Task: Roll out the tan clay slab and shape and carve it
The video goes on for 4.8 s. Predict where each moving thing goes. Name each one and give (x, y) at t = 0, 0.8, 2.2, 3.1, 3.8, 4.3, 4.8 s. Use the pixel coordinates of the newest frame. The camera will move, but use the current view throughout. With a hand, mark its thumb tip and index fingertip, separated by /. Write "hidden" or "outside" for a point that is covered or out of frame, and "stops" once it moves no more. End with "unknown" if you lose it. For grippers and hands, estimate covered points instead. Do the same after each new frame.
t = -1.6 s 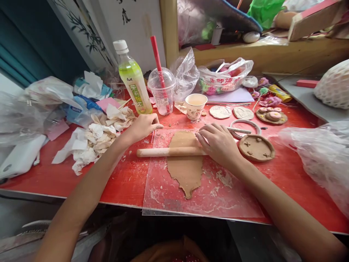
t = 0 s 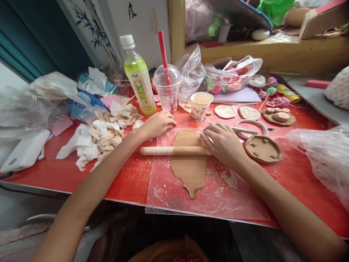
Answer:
wooden rolling pin: (178, 151) (178, 151) (178, 151) (184, 142) (186, 143) (187, 143) (188, 134)
left hand: (174, 126)/(177, 127) (166, 131)/(162, 129) (166, 124)/(163, 119) (179, 124)/(179, 128) (179, 126)/(190, 108) (181, 128)/(191, 115) (181, 104)/(183, 110)
right hand: (201, 135)/(204, 140) (202, 136)/(204, 141) (201, 136)/(204, 141) (203, 124)/(208, 114) (199, 129)/(204, 105) (199, 128)/(209, 103) (205, 102)/(224, 76)

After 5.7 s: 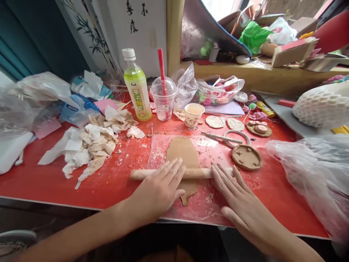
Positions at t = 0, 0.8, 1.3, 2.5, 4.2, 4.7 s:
wooden rolling pin: (183, 174) (157, 144) (154, 145) (150, 143) (171, 153) (173, 153)
gray clay-crusted carving tool: (222, 138) (222, 138) (222, 138) (226, 139) (231, 181) (217, 182)
left hand: (183, 192)/(185, 169) (143, 148)/(152, 132) (147, 151)/(154, 134) (145, 150)/(156, 134) (158, 156)/(167, 148) (160, 157)/(167, 150)
right hand: (215, 210)/(211, 172) (193, 184)/(187, 153) (196, 190)/(186, 156) (214, 153)/(206, 139) (200, 173)/(197, 172) (189, 179)/(185, 176)

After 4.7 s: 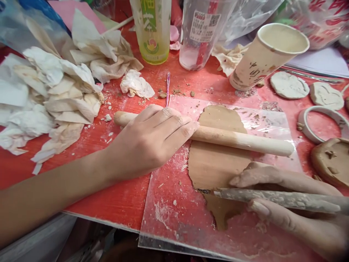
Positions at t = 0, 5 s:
gray clay-crusted carving tool: (278, 199) (330, 211)
right hand: (248, 203)/(239, 196) (308, 206)/(292, 225)

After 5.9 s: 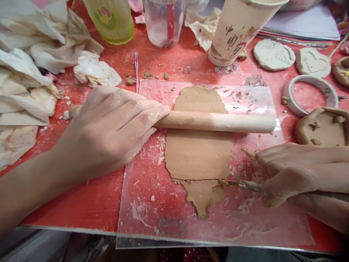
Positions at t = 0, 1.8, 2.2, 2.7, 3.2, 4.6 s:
gray clay-crusted carving tool: (294, 191) hidden outside outside outside outside
tan clay offcut scrap: (203, 196) (209, 203) (206, 203) (203, 204) (199, 204) (199, 204)
left hand: (150, 130)/(165, 110) (198, 210)/(214, 182) (218, 230)/(229, 199) (203, 218)/(231, 204) (184, 208)/(210, 196) (151, 211)/(178, 199)

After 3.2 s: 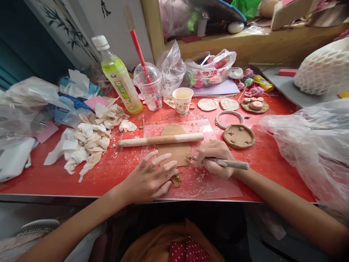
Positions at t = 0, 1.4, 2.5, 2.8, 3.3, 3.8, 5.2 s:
gray clay-crusted carving tool: (219, 162) (222, 160) (224, 163) (223, 163) (224, 163) (226, 162) (182, 198)
tan clay offcut scrap: (176, 179) (175, 178) (175, 178) (175, 178) hidden hidden (161, 177)
left hand: (169, 182)/(179, 172) (152, 185)/(164, 174) (149, 182)/(156, 171) (152, 187)/(156, 172) (180, 200)/(190, 183) (160, 196)/(171, 187) (147, 183)/(157, 170)
right hand: (208, 162)/(204, 170) (207, 159)/(205, 169) (206, 163)/(204, 170) (205, 162)/(204, 171) (206, 162)/(205, 171) (208, 161)/(208, 169) (180, 203)/(165, 191)

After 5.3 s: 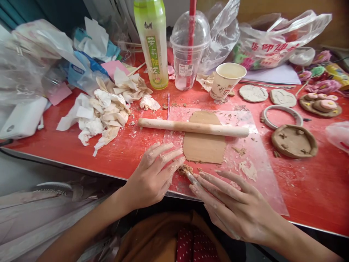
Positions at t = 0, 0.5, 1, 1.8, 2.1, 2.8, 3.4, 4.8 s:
gray clay-crusted carving tool: (215, 202) (242, 206) (308, 231) (317, 208) (317, 209) (318, 207) (304, 198) (292, 196)
tan clay offcut scrap: (185, 169) (185, 170) (185, 170) hidden hidden hidden (187, 168) (179, 163)
left hand: (170, 173)/(184, 160) (167, 166)/(182, 155) (185, 178)/(194, 164) (194, 186)/(208, 170) (191, 186)/(204, 174) (189, 178)/(196, 168) (193, 167)/(186, 165) (178, 184)/(168, 152)
right hand: (210, 205)/(194, 189) (256, 244)/(209, 216) (316, 224)/(311, 192) outside/(335, 199) outside/(336, 200) outside/(320, 189) outside/(303, 179) (333, 181)/(283, 180)

